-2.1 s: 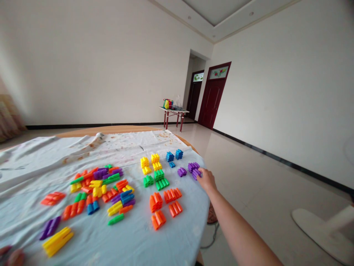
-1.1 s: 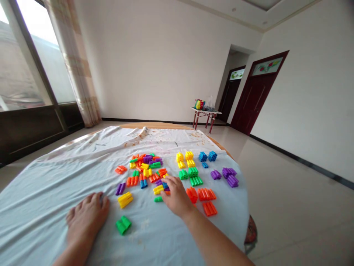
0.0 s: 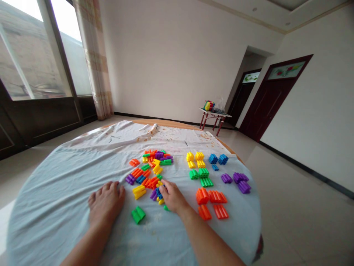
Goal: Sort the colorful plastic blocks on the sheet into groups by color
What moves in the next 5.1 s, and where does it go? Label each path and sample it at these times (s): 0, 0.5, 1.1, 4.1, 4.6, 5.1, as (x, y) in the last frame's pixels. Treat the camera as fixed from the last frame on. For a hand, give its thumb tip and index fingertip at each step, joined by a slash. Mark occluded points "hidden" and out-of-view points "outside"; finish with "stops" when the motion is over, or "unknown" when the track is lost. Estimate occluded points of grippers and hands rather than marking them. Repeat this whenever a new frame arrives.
blue two-tube block: (159, 194) (153, 198) (150, 211) (225, 167) stops
right hand: (161, 186)/(159, 180) (148, 205)/(151, 192) (148, 218)/(145, 208) (228, 163)/(228, 165) (182, 174)/(180, 173) (150, 206)/(145, 199)

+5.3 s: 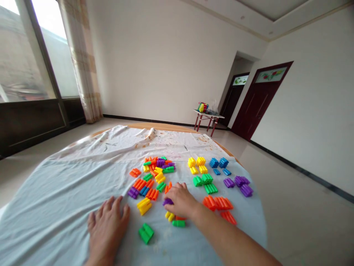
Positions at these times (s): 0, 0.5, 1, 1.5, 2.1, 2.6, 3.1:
purple three-tube block: (168, 202) (164, 210) stops
purple two-tube block: (160, 163) (161, 162) (162, 180) (167, 184) (171, 192) (167, 193) (173, 203)
right hand: (164, 206)/(164, 201) (160, 165)/(163, 160) (163, 191)/(156, 181) (169, 185)/(162, 181) (174, 199)/(168, 190) (168, 196)/(166, 191) (168, 212)/(165, 195)

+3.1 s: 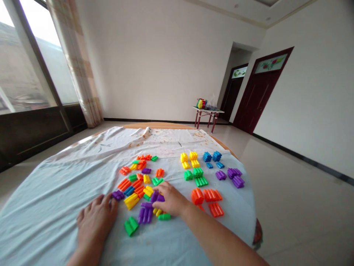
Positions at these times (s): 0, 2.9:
purple two-tube block: (158, 197) (222, 173)
right hand: (154, 206)/(152, 191) (215, 182)/(212, 177)

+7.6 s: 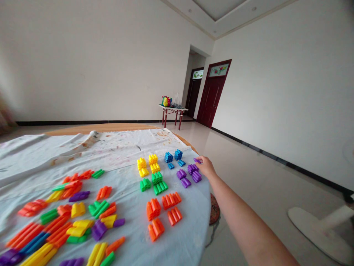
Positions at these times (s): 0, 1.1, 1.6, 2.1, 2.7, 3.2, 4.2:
purple single-tube block: (198, 160) (204, 173) (201, 177) stops
short yellow block: (108, 221) (108, 221) (108, 221) (108, 221) (106, 230) (105, 227) (103, 221)
right hand: (196, 163)/(195, 160) (205, 176)/(201, 171) (208, 172)/(203, 168) (150, 196)/(142, 194) (103, 236)/(89, 234) (93, 247)/(92, 240) (112, 223)/(106, 213)

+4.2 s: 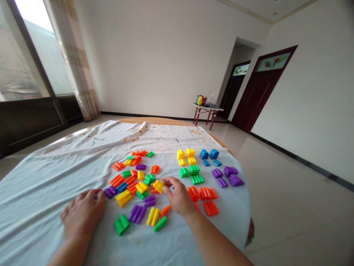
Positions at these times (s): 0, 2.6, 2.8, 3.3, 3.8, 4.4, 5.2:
short yellow block: (158, 186) (189, 152) stops
long yellow block: (123, 198) (123, 198) (123, 198) (123, 198) (123, 198) (121, 201) (130, 206)
right hand: (165, 189)/(161, 181) (194, 155)/(191, 154) (176, 165)/(173, 163) (160, 216)/(147, 214) (154, 208)/(148, 207) (121, 205)/(118, 198) (124, 211)/(126, 202)

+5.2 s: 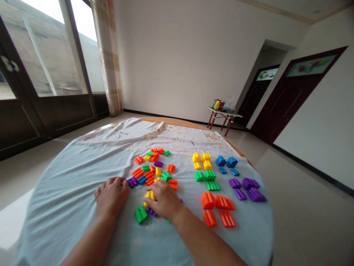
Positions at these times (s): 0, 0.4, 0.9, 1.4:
long yellow block: (149, 198) (152, 196) (161, 185) (198, 163)
right hand: (144, 200)/(146, 193) (150, 197)/(155, 193) (166, 187)/(169, 186) (202, 162)/(203, 163)

